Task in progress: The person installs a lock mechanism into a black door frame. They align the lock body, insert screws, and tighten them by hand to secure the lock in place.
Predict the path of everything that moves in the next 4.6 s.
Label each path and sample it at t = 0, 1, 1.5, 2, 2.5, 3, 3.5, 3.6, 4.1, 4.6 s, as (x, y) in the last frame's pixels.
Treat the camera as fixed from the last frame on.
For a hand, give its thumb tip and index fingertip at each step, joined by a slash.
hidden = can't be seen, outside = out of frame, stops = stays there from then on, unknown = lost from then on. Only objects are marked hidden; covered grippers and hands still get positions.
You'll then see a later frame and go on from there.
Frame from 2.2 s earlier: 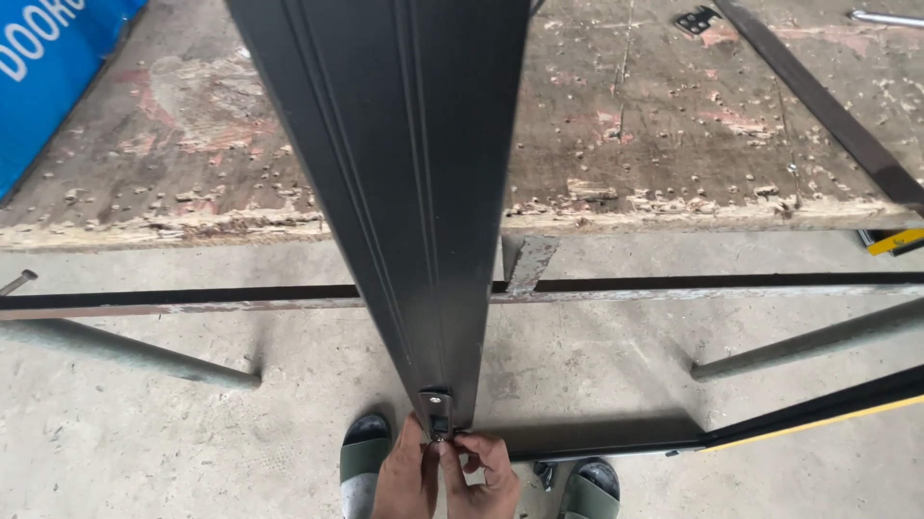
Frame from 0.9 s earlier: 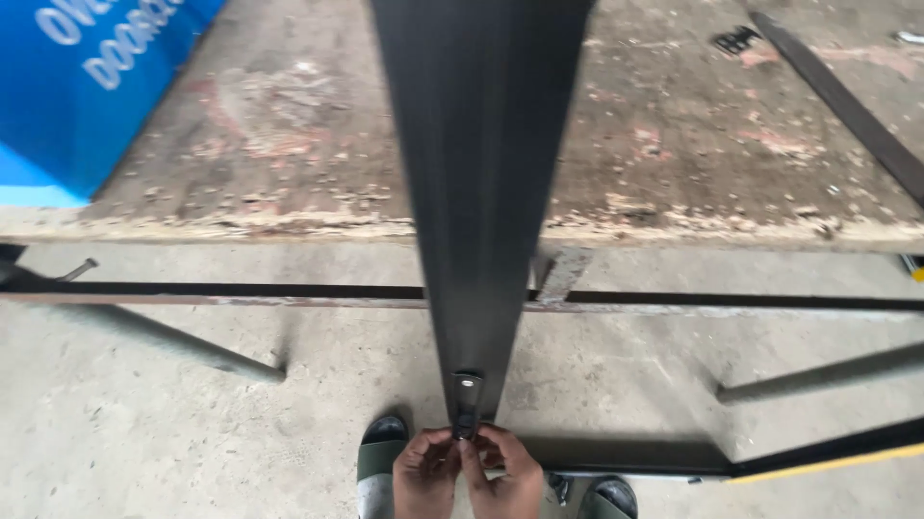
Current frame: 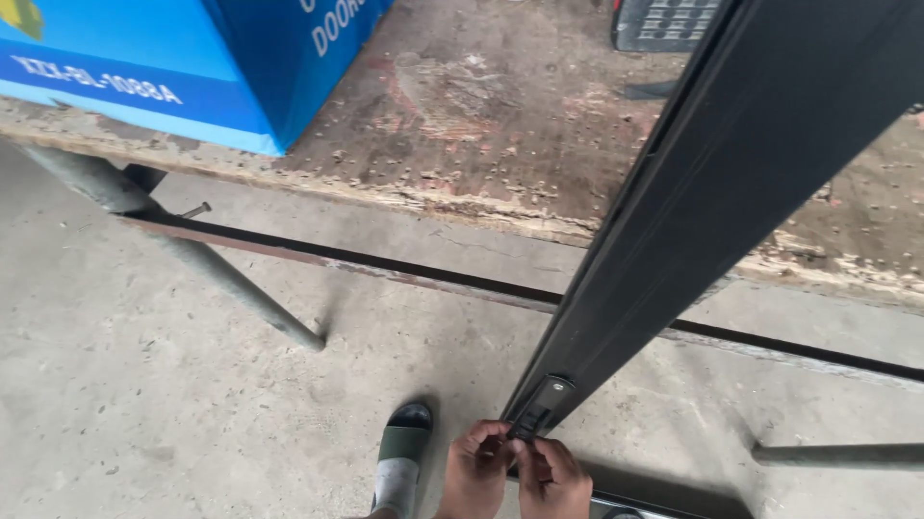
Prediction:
black sliding door lock body: (540, 408) (520, 402) (518, 402) (520, 406) (547, 406) (544, 410) (542, 413) (542, 412) (532, 417) (516, 405)
left hand: (516, 442)/(515, 435) (518, 431)/(511, 394) (517, 431)/(520, 408) (515, 433)/(517, 410) (516, 436)/(516, 400) (521, 438)/(512, 401) (515, 440)/(510, 404) (514, 439)/(510, 404) (517, 439)/(511, 410) (509, 437)/(510, 431)
right hand: (520, 444)/(525, 442) (532, 439)/(537, 437) (536, 437)/(543, 443) (529, 440)/(535, 445) (529, 438)/(534, 443) (519, 443)/(533, 443) (518, 440)/(534, 447) (518, 441)/(535, 447) (520, 444)/(530, 447) (517, 437)/(525, 443)

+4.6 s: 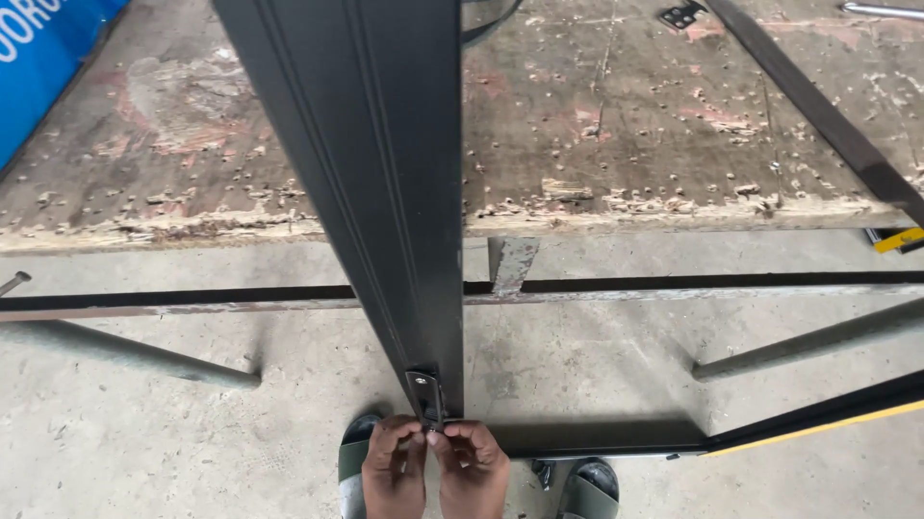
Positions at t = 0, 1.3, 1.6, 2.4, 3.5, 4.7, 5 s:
black sliding door lock body: (426, 401) (406, 460) (401, 459) (382, 453) (423, 397) stops
left hand: (423, 435)/(422, 429) (435, 455)/(406, 441) (433, 450)/(401, 439) (438, 435)/(398, 426) (415, 412)/(409, 406) (404, 394)/(420, 382) (409, 400)/(417, 391)
right hand: (433, 432)/(442, 436) (438, 434)/(443, 427) (434, 437)/(440, 431) (442, 427)/(449, 435) (415, 396)/(459, 357) (426, 395)/(429, 370) (420, 398)/(430, 376)

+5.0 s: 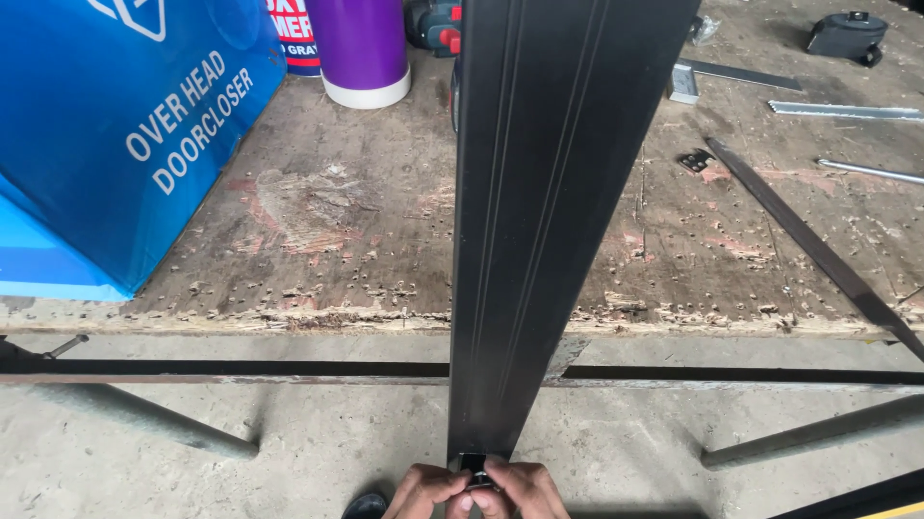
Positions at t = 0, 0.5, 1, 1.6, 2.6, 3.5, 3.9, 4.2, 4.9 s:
black sliding door lock body: (479, 486) (479, 489) (491, 492) (494, 507) (472, 488) (468, 470) (464, 465) (464, 468) (473, 471)
left hand: (466, 486)/(473, 478) (468, 498)/(474, 478) (485, 499)/(487, 501) (489, 513)/(488, 511) (463, 492)/(469, 481) (460, 471)/(448, 455) (456, 469)/(455, 409) (454, 467)/(468, 418) (460, 450)/(464, 431)
right hand: (475, 485)/(482, 462) (474, 492)/(488, 474) (481, 499)/(502, 476) outside/(493, 480) (476, 489)/(490, 463) (474, 485)/(522, 435) (473, 461)/(481, 419) (474, 462)/(481, 432) (470, 491)/(493, 427)

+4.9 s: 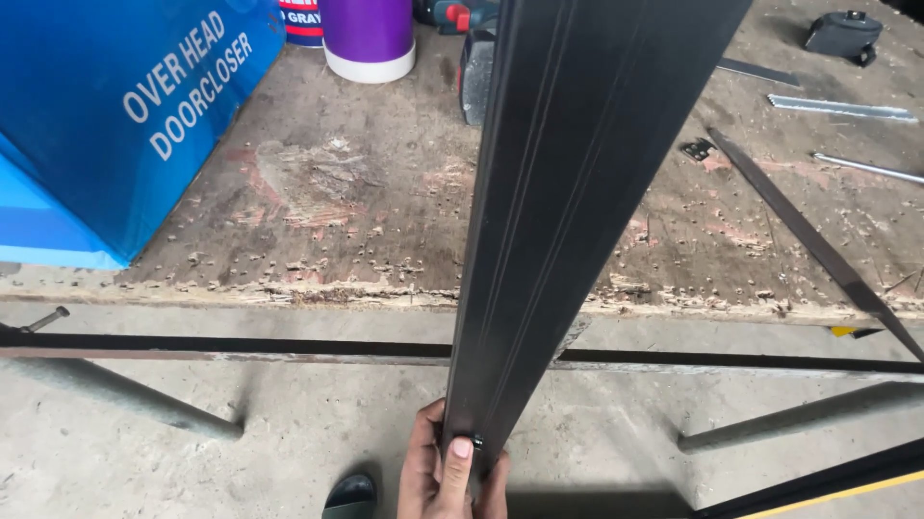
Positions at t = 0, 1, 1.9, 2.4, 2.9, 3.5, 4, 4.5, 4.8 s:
black sliding door lock body: (472, 451) (470, 446) (477, 458) (477, 467) (484, 457) (468, 463) (482, 494) (486, 498) (481, 490)
left hand: (460, 431)/(462, 413) (455, 439)/(471, 402) (462, 445)/(460, 399) (456, 455)/(455, 464) (488, 456)/(470, 462) (467, 465)/(465, 462) (478, 486)/(482, 484) (478, 493)/(485, 491) (474, 487)/(473, 484)
right hand: (469, 470)/(492, 409) (490, 445)/(482, 404) (508, 450)/(482, 419) (498, 447)/(504, 402) (500, 457)/(487, 446) (472, 469)/(475, 447) (487, 495)/(491, 503) (512, 491)/(546, 480) (467, 478)/(484, 469)

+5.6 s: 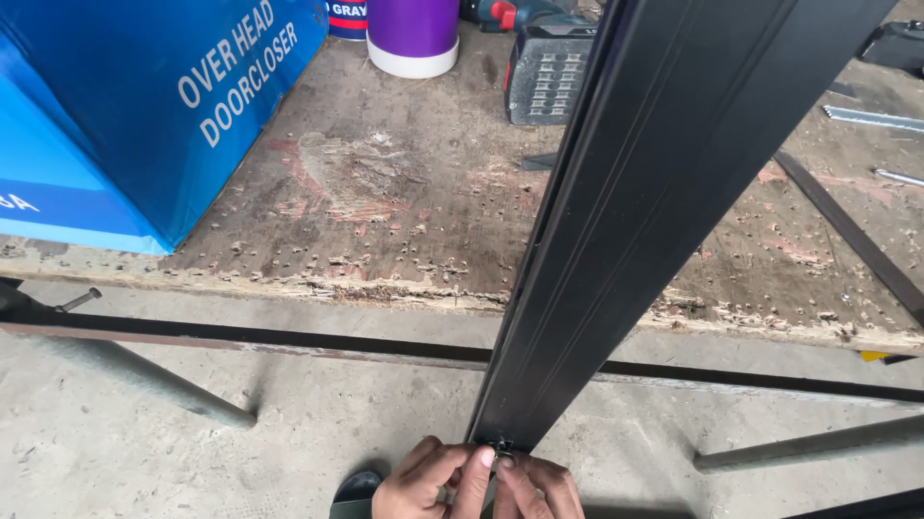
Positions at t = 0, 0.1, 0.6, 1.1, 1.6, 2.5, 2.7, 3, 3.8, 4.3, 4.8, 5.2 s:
left hand: (489, 447)/(486, 460) (489, 447)/(487, 466) (487, 458)/(488, 461) (486, 452)/(475, 475) (484, 447)/(468, 463) (496, 448)/(476, 399) (494, 448)/(466, 400) (494, 446)/(495, 399) (490, 438)/(470, 390) (486, 445)/(478, 410) (497, 455)/(487, 400) (475, 459)/(461, 461)
right hand: (479, 455)/(499, 452) (480, 446)/(496, 452) (490, 469)/(505, 472) (498, 461)/(509, 456) (495, 447)/(506, 450) (495, 454)/(494, 464) (500, 460)/(499, 465) (499, 455)/(495, 466) (537, 476)/(531, 476) (543, 484)/(539, 476) (529, 475)/(532, 476) (522, 463)/(531, 468)

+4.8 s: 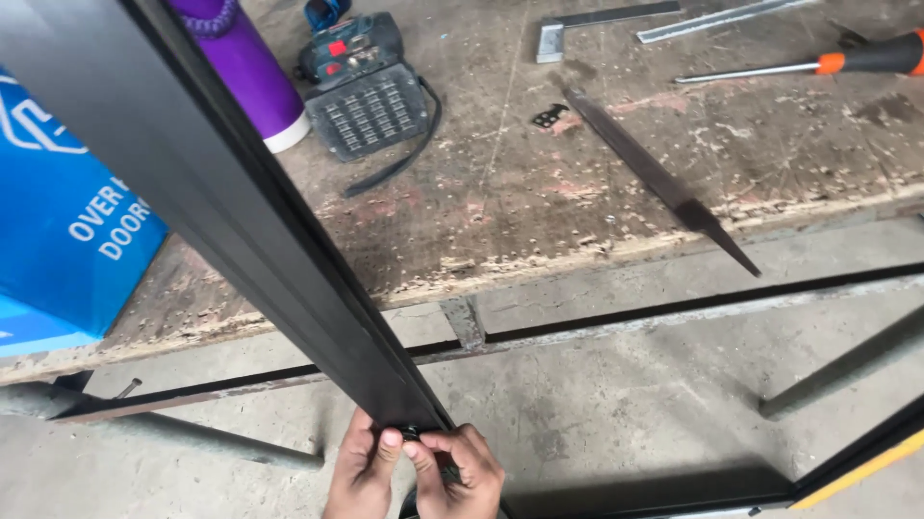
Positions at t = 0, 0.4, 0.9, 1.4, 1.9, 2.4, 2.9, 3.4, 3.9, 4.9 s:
black sliding door lock body: (410, 440) (405, 447) (405, 438) (406, 435) (404, 435) (409, 437) (414, 440) (410, 426) (402, 427) (380, 427)
left hand: (393, 432)/(398, 390) (400, 441)/(388, 446) (403, 441)/(403, 444) (395, 428)/(389, 411) (392, 430)/(401, 398) (381, 436)/(397, 438) (400, 439)/(404, 425) (405, 429)/(409, 424) (386, 425)/(396, 418) (374, 435)/(374, 426)
right hand: (410, 442)/(419, 443) (402, 433)/(411, 435) (394, 434)/(406, 429) (394, 439)/(402, 430) (393, 443)/(403, 427) (415, 450)/(416, 444) (419, 447)/(422, 437) (417, 436)/(418, 424) (407, 429)/(404, 418) (386, 433)/(393, 420)

